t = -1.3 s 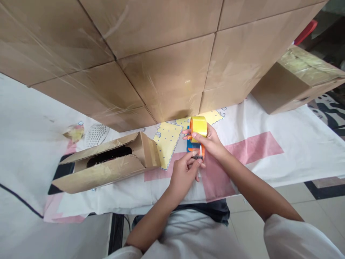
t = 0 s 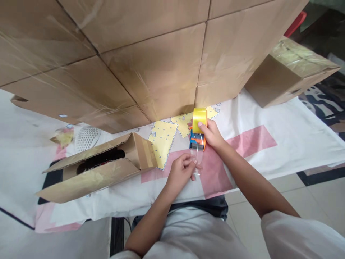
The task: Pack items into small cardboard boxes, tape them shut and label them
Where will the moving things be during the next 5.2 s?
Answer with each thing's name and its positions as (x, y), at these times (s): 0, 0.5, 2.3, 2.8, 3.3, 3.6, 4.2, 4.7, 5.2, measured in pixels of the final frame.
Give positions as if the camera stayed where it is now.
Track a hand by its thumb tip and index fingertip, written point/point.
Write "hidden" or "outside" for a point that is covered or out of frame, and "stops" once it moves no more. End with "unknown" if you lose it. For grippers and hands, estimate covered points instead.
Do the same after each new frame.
strip of clear tape: (197, 160) (195, 160) (195, 167) (143, 195) (108, 226) (92, 239) outside hidden hidden
left hand: (199, 159)/(195, 159) (196, 161)/(196, 165) (194, 164)/(192, 148) (163, 176)/(164, 155) (140, 187)/(141, 164) (136, 195)/(135, 172) (112, 217)/(95, 199) (69, 216)/(77, 202) (113, 175)/(83, 158)

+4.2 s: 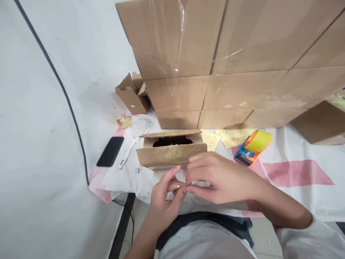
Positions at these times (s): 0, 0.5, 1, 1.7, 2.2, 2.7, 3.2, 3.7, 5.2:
small long cardboard box: (172, 150) (172, 150) (174, 148) (175, 144) (175, 145) (173, 145) (174, 147) (163, 143) (160, 142)
strip of clear tape: (184, 184) (199, 168) (175, 139) (174, 137) (172, 139) (167, 138) (169, 134) stops
left hand: (184, 188)/(178, 167) (156, 174)/(158, 168) (176, 158)/(167, 136) (178, 158)/(170, 139) (179, 159)/(170, 139) (178, 159)/(176, 145) (178, 160)/(177, 147) (164, 157)/(168, 146) (160, 154)/(164, 146)
right hand: (189, 188)/(194, 190) (202, 158)/(209, 170) (180, 139)/(191, 145) (181, 141)/(195, 144) (175, 134)/(182, 138) (174, 135)/(179, 139) (174, 124)/(178, 115) (203, 119)/(208, 125) (257, 141)/(269, 129)

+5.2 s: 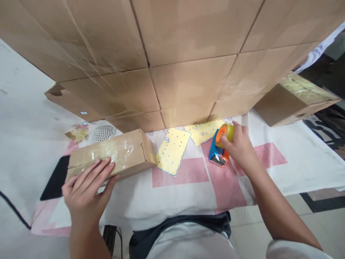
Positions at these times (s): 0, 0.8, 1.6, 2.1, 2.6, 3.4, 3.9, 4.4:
orange and blue tape dispenser with yellow roll: (222, 143) (254, 148) (266, 144) stops
right hand: (222, 135)/(233, 120) (241, 125)/(235, 115) (221, 126)/(225, 124) unknown

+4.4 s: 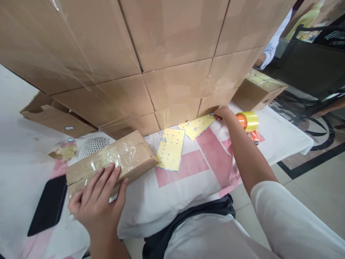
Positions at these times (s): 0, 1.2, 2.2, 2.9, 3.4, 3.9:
small long cardboard box: (111, 164) (115, 163) (118, 161) (120, 164) (236, 92) (288, 112)
small blue-edged label sticker: (217, 117) (153, 151) (152, 152) hidden hidden hidden
left hand: (123, 178)/(120, 167) (118, 181)/(119, 168) (121, 179)/(121, 168) (121, 183)/(122, 173) (123, 177)/(100, 180) (137, 166)/(133, 159)
right hand: (214, 115)/(215, 114) (154, 151)/(151, 149) (156, 154)/(146, 149) (156, 175)/(145, 134) (234, 145)/(254, 94) (276, 127)/(327, 116)

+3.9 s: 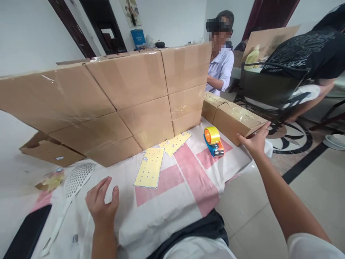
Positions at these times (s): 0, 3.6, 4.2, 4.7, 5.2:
small long cardboard box with notched flaps: hidden (103, 191) (110, 187) (114, 187) (114, 183)
left hand: (115, 186)/(110, 179) (62, 210)/(43, 192) (85, 198)/(57, 192) (128, 193)/(116, 176) (127, 187)/(116, 169)
right hand: (234, 136)/(266, 123) (142, 197)/(135, 165) (136, 191)/(137, 151) (149, 190)/(144, 158) (213, 134)/(213, 134)

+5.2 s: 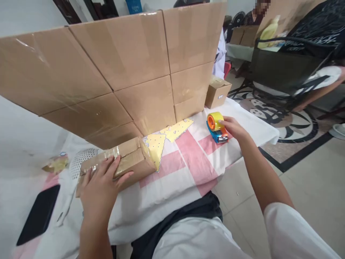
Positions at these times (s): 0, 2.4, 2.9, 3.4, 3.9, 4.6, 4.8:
orange and blue tape dispenser with yellow roll: (217, 127) hidden (182, 137) stops
strip of clear tape: hidden (181, 163) (152, 184) (117, 153) (109, 154) (112, 151) (80, 164)
left hand: (130, 170)/(118, 153) (179, 167)/(184, 167) (152, 173)/(131, 154) (126, 179)/(111, 169) (127, 168)/(111, 154) (127, 168)/(112, 154) (126, 169)/(114, 155)

